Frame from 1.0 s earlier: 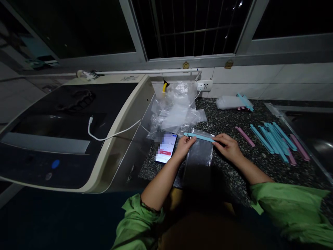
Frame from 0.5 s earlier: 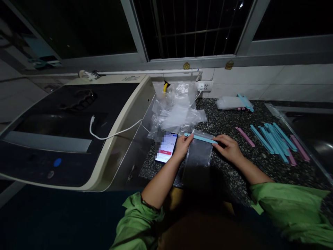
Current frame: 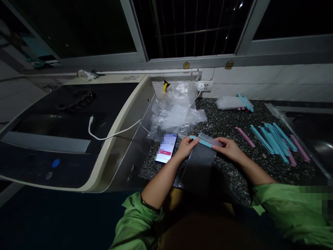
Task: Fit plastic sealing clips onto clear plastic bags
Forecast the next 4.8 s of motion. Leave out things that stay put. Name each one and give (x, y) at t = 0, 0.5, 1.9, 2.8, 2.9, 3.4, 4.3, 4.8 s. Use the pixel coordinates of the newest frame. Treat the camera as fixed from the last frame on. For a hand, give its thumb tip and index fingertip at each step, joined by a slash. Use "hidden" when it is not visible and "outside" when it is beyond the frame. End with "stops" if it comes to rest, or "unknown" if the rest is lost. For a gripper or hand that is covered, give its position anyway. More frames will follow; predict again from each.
blue sealing clip: (203, 142) (203, 142) (209, 136) (217, 129) (217, 129) (221, 126) (203, 137) (202, 136)
flat clear plastic bag: (198, 162) (199, 162) (201, 155) (208, 148) (208, 148) (212, 146) (205, 157) (205, 156)
left hand: (201, 139)/(198, 142) (201, 138)/(197, 142) (205, 141)/(201, 149) (205, 141)/(198, 149) (205, 141)/(198, 149) (207, 145)/(201, 151) (199, 136)/(198, 136) (199, 135)/(197, 135)
right hand: (210, 146)/(211, 143) (211, 146)/(211, 146) (217, 140)/(217, 140) (225, 134)/(225, 134) (225, 134)/(225, 134) (230, 131)/(229, 131) (211, 144)/(210, 144) (209, 145)/(213, 148)

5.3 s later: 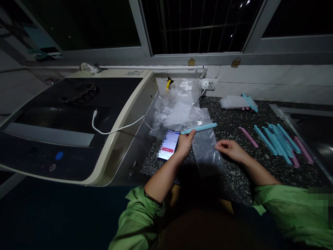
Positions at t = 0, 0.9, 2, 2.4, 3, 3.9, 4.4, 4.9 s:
blue sealing clip: (199, 128) (205, 135) (250, 104) (255, 98) (255, 100) hidden hidden hidden
flat clear plastic bag: (207, 149) (209, 155) (234, 114) (239, 104) (238, 101) stops
left hand: (196, 129)/(194, 128) (204, 135)/(200, 137) (220, 118)/(221, 118) (226, 108)/(227, 108) (228, 104)/(225, 101) (177, 113)/(179, 112) (171, 116)/(172, 116) (173, 110)/(173, 110)
right hand: (213, 147)/(217, 150) (221, 140)/(220, 135) (256, 112)/(258, 111) (256, 105)/(258, 106) (254, 106)/(256, 108) (209, 113)/(208, 114) (185, 117)/(186, 120) (188, 103)/(188, 101)

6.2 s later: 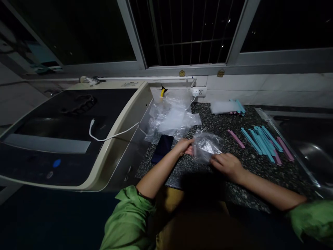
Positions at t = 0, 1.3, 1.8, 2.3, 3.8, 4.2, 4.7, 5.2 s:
crinkled clear plastic bag: (207, 148) (208, 158) (206, 156) (209, 159) (204, 147) (202, 153) (205, 157) (205, 157)
left hand: (194, 139)/(195, 144) (197, 161)/(190, 155) (188, 161)/(187, 164) (200, 147)/(198, 146) (191, 145)/(190, 144) (187, 146)/(188, 144) (189, 145)/(190, 145) (190, 143)/(191, 141)
right hand: (214, 160)/(211, 161) (200, 139)/(198, 135) (206, 133)/(209, 134) (199, 135)/(198, 135) (215, 147)/(215, 148) (215, 151)/(215, 153) (214, 144)/(211, 143) (209, 149)/(210, 150)

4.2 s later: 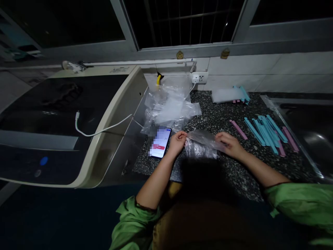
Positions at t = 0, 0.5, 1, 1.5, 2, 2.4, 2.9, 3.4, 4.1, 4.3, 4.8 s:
crinkled clear plastic bag: (202, 145) (205, 150) (204, 150) (201, 145) (204, 148) (199, 138) (199, 139) (200, 145) stops
left hand: (186, 138)/(187, 137) (188, 137)/(189, 137) (188, 135)/(190, 133) (192, 136)/(188, 138) (197, 141)/(195, 143) (193, 135)/(189, 137) (192, 135)/(188, 136) (188, 135)/(188, 137) (189, 136)/(189, 135) stops
right hand: (216, 143)/(215, 145) (215, 136)/(211, 134) (209, 141)/(210, 142) (209, 142)/(211, 142) (211, 137)/(212, 137) (211, 134)/(205, 130) (206, 139)/(207, 138) (211, 138)/(208, 133) (207, 138)/(208, 139) (208, 138)/(209, 139) (205, 142)/(207, 143)

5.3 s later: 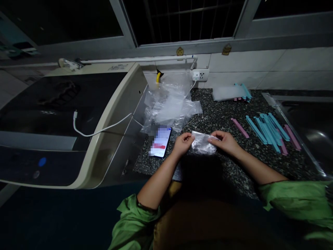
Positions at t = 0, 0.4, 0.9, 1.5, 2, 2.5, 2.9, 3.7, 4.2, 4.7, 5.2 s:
crinkled clear plastic bag: (203, 143) (199, 142) (199, 143) (203, 150) (205, 150) (205, 148) (204, 148) (204, 140) (203, 140) (205, 140) (194, 135)
left hand: (197, 136)/(193, 137) (192, 132)/(189, 136) (193, 133)/(190, 136) (197, 138)/(197, 140) (199, 140)/(197, 142) (200, 138)/(195, 140) (201, 138)/(195, 140) (202, 143)/(198, 144) (196, 136)/(195, 135) (201, 142)/(198, 141) (191, 133)/(190, 134)
right hand: (206, 140)/(210, 140) (206, 142)/(208, 142) (206, 142)/(207, 142) (203, 142)/(205, 142) (205, 139)/(206, 138) (209, 135)/(209, 136) (206, 137)/(205, 132) (206, 131)/(207, 132) (208, 130)/(209, 132) (207, 131)/(208, 133) (199, 145)/(201, 145)

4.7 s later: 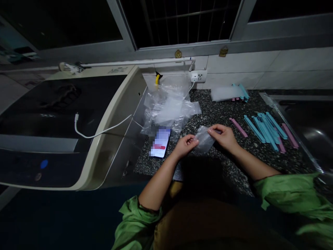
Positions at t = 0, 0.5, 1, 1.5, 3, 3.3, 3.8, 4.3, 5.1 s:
crinkled clear plastic bag: (204, 140) (193, 135) (191, 137) (191, 140) (195, 146) stops
pink sealing clip: (239, 127) (239, 127) (239, 127) (238, 128) (200, 138) (198, 139) (198, 139) (198, 140) (200, 135)
left hand: (200, 141)/(197, 141) (190, 133)/(189, 135) (189, 131)/(188, 132) (190, 133)/(189, 135) (196, 138)/(194, 137) (199, 140)/(195, 138) (200, 142)/(196, 139) (200, 141)/(197, 140) (198, 139)/(195, 139)
right hand: (206, 131)/(207, 133) (198, 145)/(200, 145) (198, 149)/(202, 149) (235, 129)/(241, 128) (204, 142)/(202, 141) (202, 142)/(200, 142) (203, 142)/(201, 143) (203, 142)/(203, 145) (206, 140)/(205, 139)

